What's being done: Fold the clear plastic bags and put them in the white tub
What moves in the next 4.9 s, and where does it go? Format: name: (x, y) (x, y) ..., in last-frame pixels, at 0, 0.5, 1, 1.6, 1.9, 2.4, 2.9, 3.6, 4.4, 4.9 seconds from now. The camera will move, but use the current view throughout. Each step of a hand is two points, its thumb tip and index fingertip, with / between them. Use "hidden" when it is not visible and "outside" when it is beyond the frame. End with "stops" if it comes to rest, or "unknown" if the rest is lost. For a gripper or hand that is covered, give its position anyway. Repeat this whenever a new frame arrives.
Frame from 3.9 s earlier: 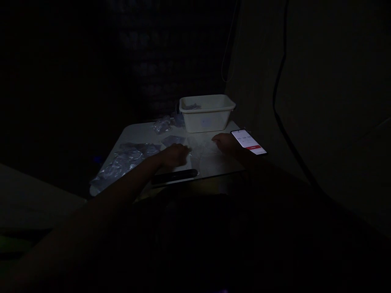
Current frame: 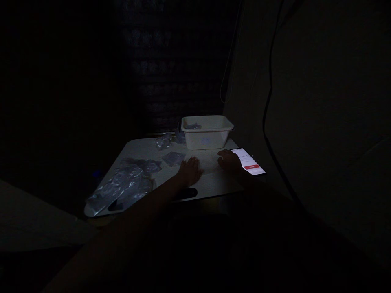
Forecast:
clear plastic bag: (208, 163) (203, 164) (205, 164) (205, 165) (208, 164) (212, 163) (212, 163) (205, 155) (199, 166) (200, 161)
left hand: (203, 171)/(199, 161) (204, 174)/(198, 163) (202, 167)/(198, 158) (204, 170)/(195, 160) (205, 170)/(202, 159) (215, 175)/(212, 178) (218, 175)/(212, 177) (189, 149)/(197, 149) (191, 159)/(193, 158) (188, 161)/(191, 159)
right hand: (220, 158)/(217, 155) (206, 169)/(204, 162) (208, 163)/(206, 156) (211, 165)/(209, 158) (214, 162)/(211, 157) (220, 160)/(216, 155) (220, 161)/(216, 157) (226, 143)/(211, 154) (210, 160)/(209, 159) (211, 161)/(208, 158)

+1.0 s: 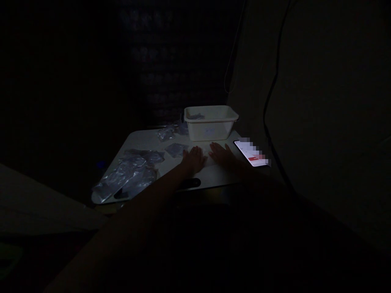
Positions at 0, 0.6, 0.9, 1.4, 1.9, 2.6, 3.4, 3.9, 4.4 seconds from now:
clear plastic bag: (208, 155) (207, 156) (211, 155) (215, 154) (215, 154) (208, 146) (202, 157) (203, 152) (206, 159)
left hand: (205, 158)/(201, 150) (207, 161)/(198, 152) (208, 161)/(205, 150) (218, 166)/(215, 168) (222, 165)/(215, 168) (193, 139)/(200, 140) (195, 150)/(196, 149) (191, 152)/(194, 150) (188, 155)/(190, 155)
right hand: (211, 154)/(209, 147) (214, 157)/(212, 149) (217, 153)/(214, 148) (223, 151)/(219, 147) (223, 152)/(219, 148) (230, 134)/(215, 145) (214, 151)/(212, 150) (215, 151)/(211, 149) (217, 154)/(214, 151)

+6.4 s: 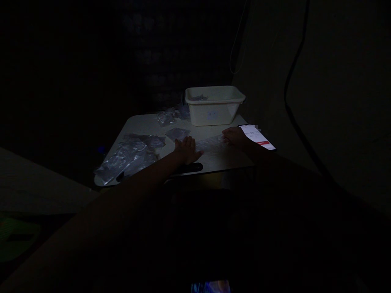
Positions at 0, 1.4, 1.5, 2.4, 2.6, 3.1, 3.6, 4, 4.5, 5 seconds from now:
clear plastic bag: (210, 144) (201, 146) (202, 146) (205, 146) (205, 146) (207, 145) (207, 149) (208, 147) (202, 131) (204, 129)
right hand: (224, 134)/(221, 134) (206, 147)/(204, 140) (208, 147)/(205, 141) (216, 143)/(217, 136) (216, 143)/(218, 135) (221, 138)/(219, 138) unknown

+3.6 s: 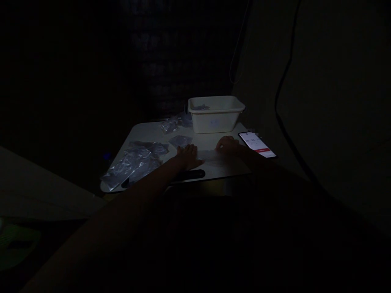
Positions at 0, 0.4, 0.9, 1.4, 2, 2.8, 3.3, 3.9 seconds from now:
clear plastic bag: (209, 155) (210, 154) (204, 139) (206, 137) (207, 141) (207, 148) (203, 154) (201, 156)
left hand: (204, 160)/(197, 148) (203, 147)/(202, 146) (201, 138)/(200, 142) (201, 138)/(200, 141) (198, 140)/(201, 138) (202, 153)/(199, 144) (207, 159)/(203, 148) (207, 160)/(204, 148)

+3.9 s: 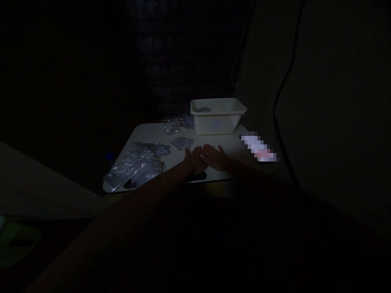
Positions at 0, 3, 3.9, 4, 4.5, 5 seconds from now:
clear plastic bag: (203, 157) hidden (202, 110) stops
left hand: (209, 162)/(205, 150) (186, 145)/(186, 143) (186, 146)/(186, 145) (187, 146)/(186, 145) (182, 150)/(182, 149) (184, 149)/(183, 152)

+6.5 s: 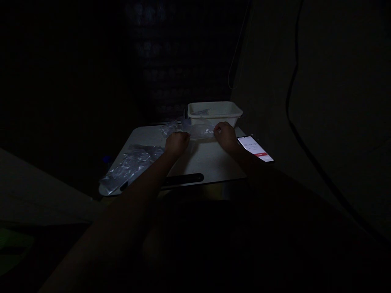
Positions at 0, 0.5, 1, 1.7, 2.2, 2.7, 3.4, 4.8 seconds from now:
clear plastic bag: (201, 130) (203, 134) (204, 141) (210, 141) (205, 147) (199, 143) (215, 127) (200, 153)
left hand: (189, 136)/(187, 141) (185, 140)/(185, 141) (198, 156)/(194, 149) (208, 140)/(206, 129) (193, 127)/(193, 130) (178, 125)/(179, 128) (174, 134)/(174, 130) (181, 154)/(181, 151)
right hand: (217, 130)/(214, 131) (219, 131)/(216, 132) (218, 126)/(214, 127) (208, 123)/(205, 124) (206, 134)/(206, 136) (217, 137)/(218, 139) (204, 141)/(203, 143) (219, 159)/(212, 154)

